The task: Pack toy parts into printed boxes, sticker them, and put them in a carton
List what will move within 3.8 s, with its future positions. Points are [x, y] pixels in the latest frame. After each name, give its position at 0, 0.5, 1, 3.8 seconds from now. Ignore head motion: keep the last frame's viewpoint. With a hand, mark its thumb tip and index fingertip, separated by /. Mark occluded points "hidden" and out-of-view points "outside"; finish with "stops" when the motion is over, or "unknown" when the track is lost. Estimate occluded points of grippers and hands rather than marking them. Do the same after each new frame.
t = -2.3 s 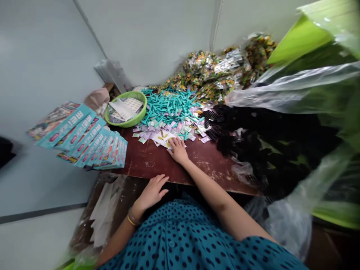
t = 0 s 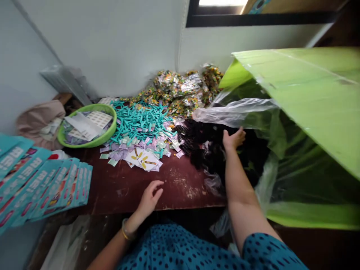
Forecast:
left hand: [160, 188]/[162, 183] [128, 191]/[128, 183] [145, 199]/[146, 189] [165, 194]/[167, 183]
right hand: [221, 132]/[233, 128] [194, 164]/[191, 161] [168, 187]/[165, 186] unknown

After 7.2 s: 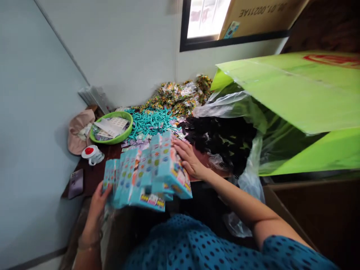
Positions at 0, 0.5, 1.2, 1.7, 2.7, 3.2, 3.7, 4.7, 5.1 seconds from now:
stack of teal printed toy boxes: [145, 173] [166, 167] [164, 168] [162, 158] [165, 159] stops
left hand: [117, 180]/[115, 176] [139, 169]/[138, 170] [136, 171]/[135, 170] [136, 176]/[132, 171] [142, 181]/[138, 182] stops
right hand: [181, 163]/[171, 147] [196, 154]/[189, 157] [193, 156]/[190, 156] [197, 164]/[195, 156] [191, 161]/[194, 154] [179, 165]/[184, 151] [182, 164]/[185, 151] [187, 151]/[183, 152] [169, 158]/[165, 156]

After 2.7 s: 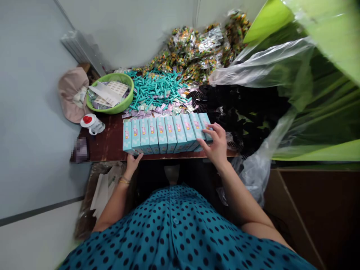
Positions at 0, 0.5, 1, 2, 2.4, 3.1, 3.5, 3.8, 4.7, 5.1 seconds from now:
stack of teal printed toy boxes: [167, 134] [168, 134] [168, 134] [166, 134] [169, 133] [171, 134] [167, 133] [168, 142] [165, 150] [184, 128]
left hand: [142, 153]/[138, 154] [143, 154]/[139, 154] [143, 155]/[139, 155] [142, 153]/[138, 154] [143, 154]/[138, 154] [144, 155]/[139, 152] [141, 151]/[139, 151] [132, 145]/[133, 142] [133, 158]/[130, 150] [165, 137]/[157, 133]
right hand: [197, 139]/[201, 130] [182, 141]/[190, 126] [186, 141]/[192, 126] [194, 127]/[189, 128] [172, 133]/[167, 131] [145, 145]/[141, 140] [218, 130]/[205, 128] [205, 132]/[207, 134] [207, 126]/[211, 131] [207, 101]/[212, 105]

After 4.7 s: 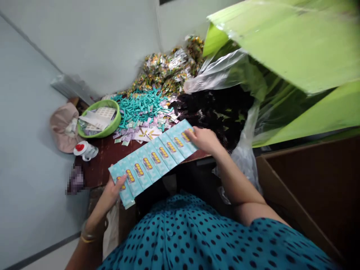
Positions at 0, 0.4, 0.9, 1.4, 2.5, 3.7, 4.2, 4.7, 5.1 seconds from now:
stack of teal printed toy boxes: [154, 161] [168, 138] [170, 135] [162, 136] [174, 126] [172, 130] stops
left hand: [124, 175]/[121, 168] [152, 149]/[145, 147] [153, 162]/[143, 153] [142, 157]/[131, 147] [162, 157]/[151, 147] [157, 168]/[141, 157] [153, 168]/[139, 156] [101, 131]/[102, 128] [93, 113]/[90, 117]
right hand: [185, 132]/[192, 136] [183, 110]/[190, 113] [185, 108]/[189, 103] [180, 109]/[183, 105] [188, 102]/[191, 96] [177, 128]/[174, 120] [179, 133]/[178, 123] [196, 154]/[193, 148] [194, 153]/[191, 149]

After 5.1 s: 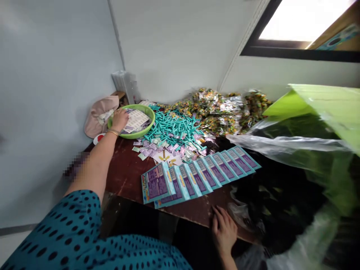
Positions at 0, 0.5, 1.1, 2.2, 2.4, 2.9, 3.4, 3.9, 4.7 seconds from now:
narrow white sticker backing strip: [127, 120] [123, 182] outside [188, 263] [188, 266] outside [150, 236] [152, 228] [153, 227]
left hand: [133, 114]/[129, 117] [106, 186]/[107, 171] [179, 246]/[175, 241] [178, 229]/[175, 229] [177, 229]/[174, 231] [173, 232]/[170, 233] [140, 203]/[141, 205] [146, 198]/[147, 200] [146, 198]/[147, 199]
right hand: [214, 216]/[210, 207] outside/[170, 253] [204, 269]/[198, 257] [194, 250]/[191, 243] outside/[188, 264] [182, 246]/[182, 235] [160, 186]/[171, 163] [165, 178]/[172, 161] [184, 180]/[187, 176]

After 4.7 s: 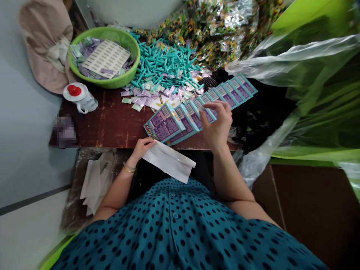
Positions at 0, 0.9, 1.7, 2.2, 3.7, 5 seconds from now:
narrow white sticker backing strip: [169, 161] [185, 160] [153, 172] [94, 194] hidden hidden
full sheet of oval stickers: [106, 59] [106, 59] [106, 59] [106, 59] hidden [201, 165]
left hand: [157, 143]/[156, 144] [174, 154]/[174, 151] [126, 166]/[126, 161] [78, 189]/[73, 188] unknown
right hand: [199, 112]/[201, 108] [173, 149]/[170, 149] [209, 121]/[218, 109] [224, 129]/[227, 117] [238, 134]/[236, 131] [214, 156]/[209, 154]

